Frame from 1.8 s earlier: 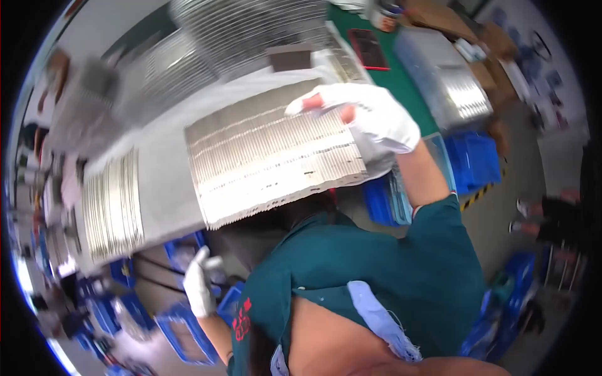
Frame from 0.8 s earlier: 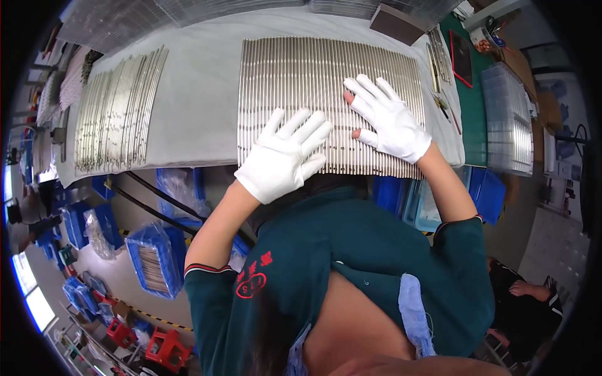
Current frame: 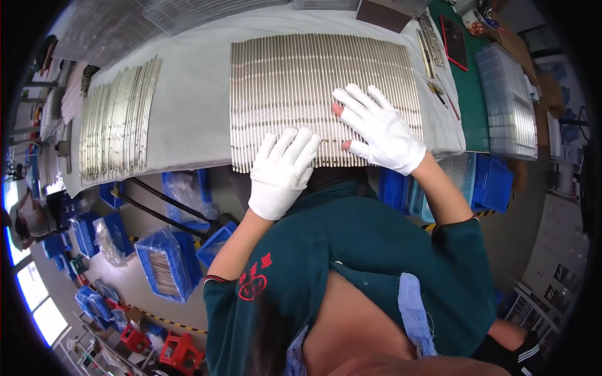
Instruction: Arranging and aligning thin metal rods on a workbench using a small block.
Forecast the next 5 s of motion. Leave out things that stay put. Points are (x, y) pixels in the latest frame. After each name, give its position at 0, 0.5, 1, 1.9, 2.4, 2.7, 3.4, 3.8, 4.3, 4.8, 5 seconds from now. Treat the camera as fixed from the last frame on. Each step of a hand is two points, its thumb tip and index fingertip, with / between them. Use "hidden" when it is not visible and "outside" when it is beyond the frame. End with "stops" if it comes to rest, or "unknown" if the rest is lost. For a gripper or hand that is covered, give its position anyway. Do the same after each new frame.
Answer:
dark brown rectangular block: (384, 14) (384, 14) (381, 15) (356, 83) (354, 85) (323, 104) (326, 96) (346, 104) (310, 103) (374, 94) (373, 95)
left hand: (302, 164)/(314, 135) (303, 164)/(312, 138) (305, 163)/(316, 138) (307, 168)/(316, 141) (313, 170)/(319, 145) (318, 169)/(321, 146) (322, 167)/(322, 146) (322, 168)/(323, 147) (319, 167)/(322, 146) (315, 169)/(320, 145) (311, 168)/(318, 143)
right hand: (345, 144)/(338, 106) (355, 123)/(348, 82) (399, 21)/outside (375, 106)/(368, 68) (369, 108)/(366, 68) (344, 117)/(325, 81) (351, 108)/(327, 77) (369, 116)/(352, 83) (338, 115)/(314, 83) (386, 116)/(389, 79) (385, 117)/(387, 77)

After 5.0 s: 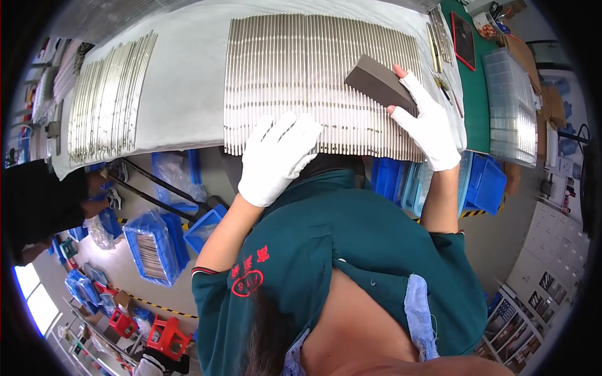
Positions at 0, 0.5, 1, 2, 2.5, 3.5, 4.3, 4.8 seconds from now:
dark brown rectangular block: (379, 84) (368, 91) (326, 94) (379, 7) (380, 1) stops
left hand: (308, 154)/(317, 129) (306, 155)/(316, 137) (311, 155)/(316, 138) (313, 157)/(311, 132) (317, 160)/(312, 111) (279, 158)/(261, 108) (269, 161)/(248, 102) (260, 163)/(248, 106)
right hand: (389, 108)/(394, 67) (383, 113)/(382, 73) (352, 108)/(329, 76) (399, 15)/outside (339, 172)/(333, 116) (348, 163)/(340, 119) (345, 169)/(340, 110) (336, 160)/(332, 109)

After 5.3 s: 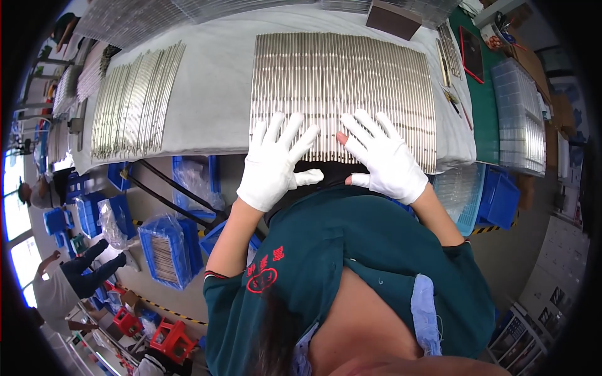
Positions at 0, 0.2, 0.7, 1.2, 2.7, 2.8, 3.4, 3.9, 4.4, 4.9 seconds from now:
row of thin metal rods: (343, 96) (342, 96) (332, 96) (330, 96) (308, 93) (301, 93) (313, 90) stops
left hand: (318, 176)/(315, 125) (325, 178)/(327, 129) (280, 166)/(265, 121) (332, 177)/(330, 125) (300, 160)/(277, 111) (306, 160)/(283, 111) (337, 129)/(316, 85) stops
right hand: (349, 182)/(339, 133) (349, 183)/(337, 135) (347, 181)/(337, 135) (361, 179)/(359, 128) (372, 178)/(365, 129) (376, 173)/(369, 125) (389, 128)/(382, 91) (384, 127)/(377, 91) (383, 127)/(376, 87) unknown

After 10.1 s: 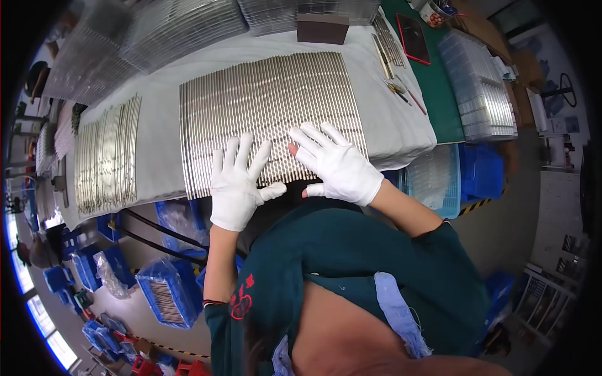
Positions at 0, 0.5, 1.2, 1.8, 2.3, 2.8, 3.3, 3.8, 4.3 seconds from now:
dark brown rectangular block: (323, 29) (323, 29) (323, 29) (323, 29) (324, 28) (348, 72) (351, 87) (347, 91) (358, 89)
left hand: (282, 188)/(264, 141) (290, 192)/(273, 148) (261, 195)/(233, 165) (262, 192)/(233, 165) (306, 190)/(299, 157) (334, 171)/(339, 145) (344, 177)/(341, 147) (335, 174)/(341, 148) (341, 177)/(344, 159)
right hand: (306, 193)/(292, 144) (312, 198)/(297, 155) (343, 186)/(338, 138) (343, 172)/(341, 125) (341, 44)/(349, 19) (363, 79)/(371, 54) (359, 101)/(365, 75) (352, 108)/(355, 72) (368, 104)/(372, 68)

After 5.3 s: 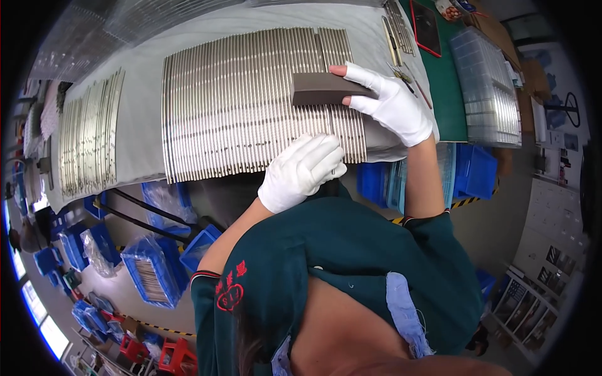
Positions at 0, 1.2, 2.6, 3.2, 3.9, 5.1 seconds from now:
dark brown rectangular block: (331, 89) (371, 82) (372, 81) (340, 6) (339, 11) hidden
left hand: (339, 166)/(336, 152) (338, 167)/(338, 152) (336, 170)/(340, 156) (338, 172)/(341, 144) (260, 155)/(254, 139) (167, 129)/(159, 113)
right hand: (351, 99)/(337, 67) (388, 96)/(380, 63) (384, 90)/(375, 59) (354, 16)/outside (354, 105)/(354, 70) (281, 109)/(265, 69)

